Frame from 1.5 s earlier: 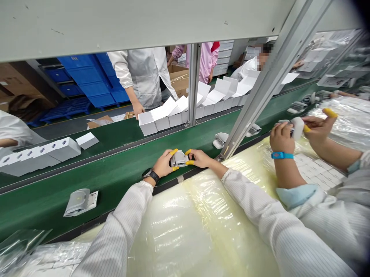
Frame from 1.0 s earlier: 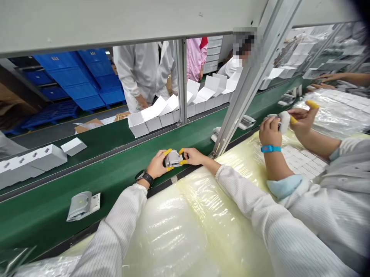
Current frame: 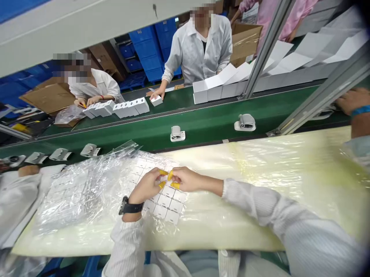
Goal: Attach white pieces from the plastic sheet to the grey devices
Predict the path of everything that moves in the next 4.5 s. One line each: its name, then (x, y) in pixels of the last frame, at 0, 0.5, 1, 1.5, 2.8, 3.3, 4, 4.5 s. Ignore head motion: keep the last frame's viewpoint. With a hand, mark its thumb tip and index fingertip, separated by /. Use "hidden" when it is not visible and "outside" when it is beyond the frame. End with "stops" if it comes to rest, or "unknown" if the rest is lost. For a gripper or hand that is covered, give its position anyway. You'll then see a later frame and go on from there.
small white square piece: hidden (168, 181) (184, 167) (208, 139) hidden hidden hidden hidden
small white square piece: hidden hidden hidden hidden hidden hidden (162, 188) (156, 172)
left hand: (163, 183)/(169, 177) (161, 184)/(169, 177) (180, 168)/(182, 169) (204, 139)/(207, 143) (219, 132)/(221, 118) (157, 182)/(161, 180) (154, 188)/(160, 187) (154, 182)/(158, 174)
right hand: (175, 186)/(174, 183) (173, 185)/(173, 181) (183, 169)/(187, 164) (207, 143)/(207, 139) (224, 125)/(229, 126) (169, 192)/(167, 189) (167, 194)/(164, 190) (154, 175)/(159, 173)

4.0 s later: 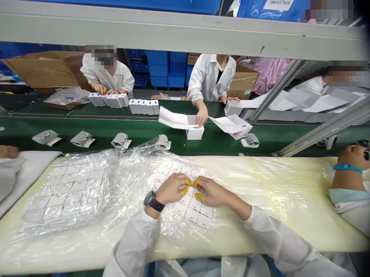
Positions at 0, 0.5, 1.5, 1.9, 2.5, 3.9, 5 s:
small white square piece: (193, 189) (199, 171) (189, 142) (193, 144) hidden hidden hidden
small white square piece: hidden hidden hidden hidden (205, 193) (218, 179) (205, 144)
left hand: (186, 188)/(193, 187) (196, 181)/(198, 173) (181, 148)/(187, 141) (187, 148)/(192, 141) (202, 196)/(204, 192) (221, 186)/(218, 179) (199, 143)/(200, 138)
right hand: (198, 195)/(197, 191) (202, 173)/(204, 173) (190, 148)/(190, 141) (197, 145)/(195, 140) (209, 199)/(210, 197) (223, 178)/(222, 178) (208, 147)/(208, 144)

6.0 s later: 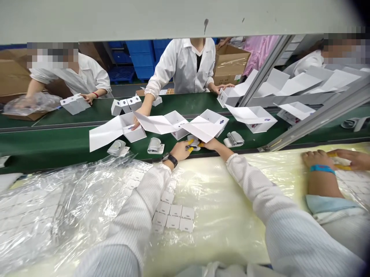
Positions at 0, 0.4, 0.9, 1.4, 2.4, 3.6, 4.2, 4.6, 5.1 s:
small white square piece: hidden hidden (182, 213) (192, 176) (200, 143) hidden hidden hidden hidden
small white square piece: hidden hidden hidden hidden hidden (179, 220) (197, 172) (203, 156) (208, 142)
left hand: (193, 148)/(195, 141) (181, 207)/(184, 202) (178, 220)/(182, 207) (184, 178)/(188, 181) (196, 145)/(197, 139) (176, 220)/(180, 210) (192, 174)/(194, 175) (195, 162)/(199, 158) (201, 146)/(201, 138)
right hand: (196, 144)/(198, 140) (194, 202)/(194, 199) (190, 220)/(190, 216) (193, 185)/(191, 174) (202, 147)/(203, 145) (187, 232)/(186, 225) (198, 177)/(195, 169) (204, 161)/(202, 154) (211, 146)/(212, 143)

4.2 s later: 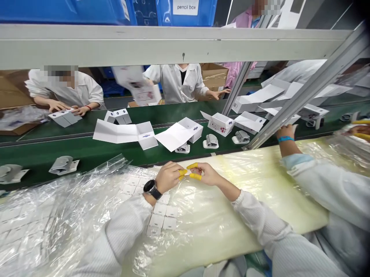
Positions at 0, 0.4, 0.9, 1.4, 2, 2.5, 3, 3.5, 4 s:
small white square piece: (188, 172) (194, 158) (198, 146) hidden hidden hidden hidden hidden hidden
small white square piece: hidden hidden hidden hidden (170, 213) (167, 213) (167, 198) (149, 166) (145, 152)
left hand: (184, 174)/(186, 175) (187, 164)/(190, 160) (192, 149)/(191, 142) (198, 149)/(199, 144) (156, 192)/(160, 188) (159, 205)/(165, 196) (159, 208)/(162, 194) (146, 172)/(152, 172) (138, 161)/(140, 150)
right hand: (190, 176)/(187, 169) (195, 162)/(193, 156) (201, 149)/(201, 147) (204, 145)/(204, 145) (190, 196)/(191, 195) (171, 214)/(176, 211) (170, 198)/(172, 196) (152, 171)/(153, 164) (150, 157)/(150, 151)

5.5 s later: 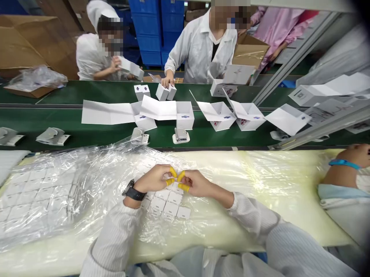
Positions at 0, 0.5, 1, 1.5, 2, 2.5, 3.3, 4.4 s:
small white square piece: hidden (176, 187) (182, 168) (178, 150) (179, 138) (187, 137) hidden hidden
small white square piece: (184, 212) (184, 212) (184, 212) (184, 212) (184, 212) (184, 212) (184, 212) (191, 219)
left hand: (172, 179)/(176, 179) (166, 178)/(173, 177) (177, 174)/(181, 166) (171, 153)/(177, 154) (171, 144)/(176, 137) (179, 146)/(184, 138) (181, 187)/(183, 185) (175, 194)/(182, 191)
right hand: (180, 189)/(181, 186) (177, 190)/(182, 187) (183, 169)/(185, 167) (179, 156)/(177, 147) (182, 142)/(182, 135) (189, 143)/(189, 137) (189, 205)/(191, 203) (193, 219)/(198, 215)

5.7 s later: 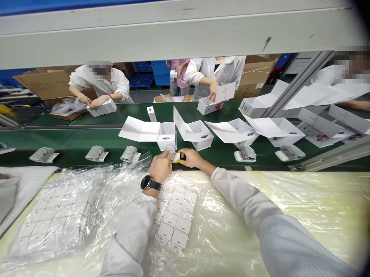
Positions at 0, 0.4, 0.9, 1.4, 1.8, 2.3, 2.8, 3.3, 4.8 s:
small white square piece: hidden hidden hidden (182, 224) (188, 230) (186, 181) (183, 157) (190, 156) hidden
left hand: (168, 164)/(173, 158) (170, 168)/(179, 157) (177, 169)/(184, 161) (174, 207)/(179, 205) (175, 208)/(179, 207) (177, 183)/(184, 185) (173, 162)/(178, 154) (179, 164)/(187, 154) (173, 227)/(182, 211)
right hand: (179, 161)/(182, 158) (183, 161)/(184, 157) (195, 163)/(197, 163) (184, 229)/(189, 224) (186, 233)/(193, 228) (188, 189)/(186, 177) (185, 161)/(187, 158) (192, 161)/(192, 155) (181, 245)/(181, 241)

